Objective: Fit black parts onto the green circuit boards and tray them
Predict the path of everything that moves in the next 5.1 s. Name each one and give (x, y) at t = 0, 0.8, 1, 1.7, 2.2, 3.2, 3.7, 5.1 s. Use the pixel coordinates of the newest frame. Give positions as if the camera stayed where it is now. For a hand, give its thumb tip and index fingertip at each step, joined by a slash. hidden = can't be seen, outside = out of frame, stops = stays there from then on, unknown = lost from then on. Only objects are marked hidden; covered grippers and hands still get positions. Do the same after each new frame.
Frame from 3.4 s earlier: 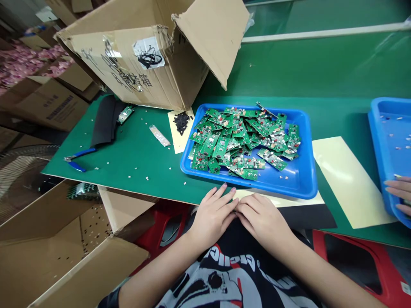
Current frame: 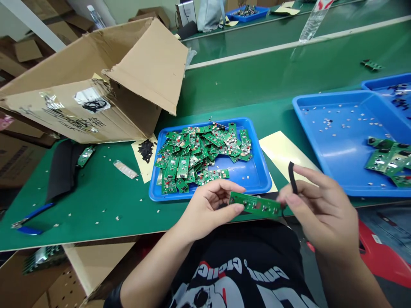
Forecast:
black foam strip: (293, 178) (268, 193) (265, 185) (270, 197) (272, 197) (261, 191) (262, 213) (252, 192)
green circuit board: (256, 205) (258, 228) (260, 232) (258, 220) (258, 221) (242, 213) (237, 224) (230, 181)
left hand: (245, 209)/(242, 192) (267, 216)/(265, 200) (261, 217)/(251, 187) (256, 202)/(257, 192) (257, 200)/(259, 193) (260, 199)/(260, 178) (258, 216)/(269, 169) (251, 198)/(250, 192)
right hand: (283, 195)/(287, 170) (270, 193)/(264, 173) (275, 186)/(270, 192) (273, 202)/(267, 203) (274, 200)/(268, 200) (277, 189)/(266, 186) (272, 207)/(252, 212) (261, 192)/(252, 193)

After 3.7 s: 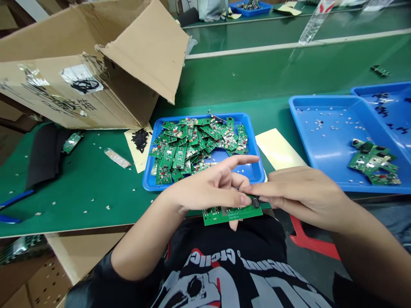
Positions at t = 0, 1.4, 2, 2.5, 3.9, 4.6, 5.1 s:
black foam strip: (258, 199) (248, 181) (252, 188) (270, 182) (284, 168) (271, 181) (262, 163)
green circuit board: (232, 211) (227, 171) (232, 169) (276, 158) (258, 191) (244, 178) (240, 185)
left hand: (254, 202)/(265, 161) (247, 187)/(246, 181) (251, 199)/(249, 192) (265, 202)/(267, 160) (251, 174)/(261, 158) (241, 159)/(243, 135) (245, 164)/(249, 129)
right hand: (267, 194)/(248, 199) (258, 181)/(248, 182) (259, 182)/(247, 174) (262, 179)/(255, 186) (272, 167)/(270, 176) (256, 175)/(252, 181) (263, 166)/(252, 154)

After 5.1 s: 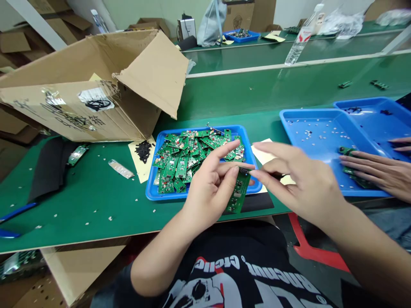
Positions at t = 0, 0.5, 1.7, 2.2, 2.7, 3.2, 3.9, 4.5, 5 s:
black foam strip: (257, 170) (277, 176) (268, 169) (274, 173) (264, 171) (275, 177) (277, 180) (287, 161) (308, 182)
green circuit board: (238, 190) (233, 178) (236, 152) (232, 151) (237, 153) (251, 163) (256, 174) (268, 177) (297, 189)
left hand: (242, 171)/(243, 142) (219, 142)/(243, 145) (244, 171)/(237, 155) (240, 168)/(228, 142) (245, 172)/(244, 159) (266, 182)/(261, 157) (270, 186)/(264, 167) (251, 163)/(257, 153) (295, 176)/(295, 166)
right hand: (258, 172)/(247, 163) (260, 174)/(247, 173) (261, 169)/(255, 167) (260, 172)/(254, 177) (257, 170)/(244, 166) (257, 173)/(252, 180) (260, 178)/(261, 189) (276, 171)/(282, 164) (306, 182)/(310, 181)

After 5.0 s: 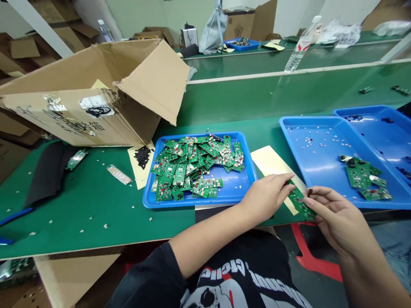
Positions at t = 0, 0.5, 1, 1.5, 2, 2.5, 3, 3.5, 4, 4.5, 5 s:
black foam strip: (310, 192) (292, 188) (271, 182) (277, 182) (261, 181) (259, 181) (256, 177) (256, 178) (259, 193) (271, 175) (276, 188)
green circuit board: (298, 200) (335, 182) stops
green circuit board: hidden hidden (239, 164) (245, 196) (248, 197) (251, 199) (252, 198) (247, 199) (240, 217) (233, 172) (230, 170)
left hand: (296, 186)/(296, 176) (233, 166)/(233, 156) (233, 162)/(231, 162) (250, 183)/(256, 176) (250, 186)/(249, 164) (253, 188)/(258, 175) (252, 184)/(257, 175) (251, 184)/(254, 169) (252, 186)/(266, 166) (263, 209)/(249, 177) (253, 189)/(250, 184)
right hand: (307, 192)/(312, 192) (343, 178)/(355, 184) (274, 187)/(271, 188) (268, 183)/(257, 175) (269, 187)/(257, 158) (264, 188)/(245, 168) (261, 185)/(244, 168) (265, 183)/(257, 181) (270, 192)/(253, 198) (261, 174)/(251, 175) (261, 183)/(252, 181)

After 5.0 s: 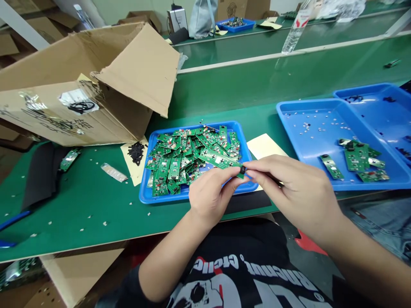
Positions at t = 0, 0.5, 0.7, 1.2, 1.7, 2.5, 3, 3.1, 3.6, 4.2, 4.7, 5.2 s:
black foam strip: (270, 177) (265, 173) (269, 172) (286, 180) (282, 176) (290, 176) (287, 179) (289, 179) (281, 164) (283, 164) (256, 183) (268, 171)
green circuit board: (222, 162) (217, 158) (218, 159) (226, 169) (223, 155) (229, 158) (241, 172) hidden (249, 171) (242, 172) (234, 191) (225, 151)
left hand: (246, 179)/(243, 174) (244, 176)/(240, 172) (244, 178)/(242, 174) (248, 201)/(246, 190) (248, 187)/(239, 178) (251, 196)/(246, 185) (254, 212)/(253, 196) (242, 193)/(254, 184) (250, 175)/(273, 158) (239, 162)/(254, 151) (245, 180)/(261, 149) (260, 187)/(257, 158)
right hand: (254, 173)/(244, 171) (252, 164)/(243, 162) (252, 169)/(245, 171) (259, 174)/(242, 176) (257, 182)/(252, 183) (280, 170)/(271, 185) (263, 178)/(254, 182) (257, 178)/(249, 172) (253, 159)/(253, 167) (263, 154)/(251, 154) (270, 176)/(249, 187) (250, 168)/(246, 170)

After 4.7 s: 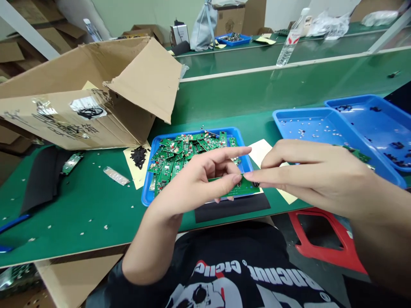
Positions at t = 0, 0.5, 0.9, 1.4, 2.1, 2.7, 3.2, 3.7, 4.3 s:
black foam strip: (257, 182) (267, 172) (275, 177) (284, 176) (278, 175) (273, 181) (295, 154) (373, 165) (300, 175)
green circuit board: (238, 187) (230, 151) (228, 152) (231, 153) (241, 152) (266, 163) (274, 172) (303, 163) (304, 157)
left hand: (246, 179)/(261, 152) (260, 187)/(257, 161) (253, 179)/(251, 170) (249, 185)/(244, 172) (249, 187)/(253, 176) (248, 182)/(254, 162) (246, 174)/(257, 168) (290, 157)/(296, 152) (230, 148)/(225, 146)
right hand: (269, 175)/(250, 186) (251, 169)/(247, 171) (262, 170)/(251, 175) (258, 171)/(252, 174) (260, 172)/(258, 182) (260, 176)/(253, 182) (280, 147)/(275, 157) (363, 158)/(372, 151) (293, 170)/(296, 165)

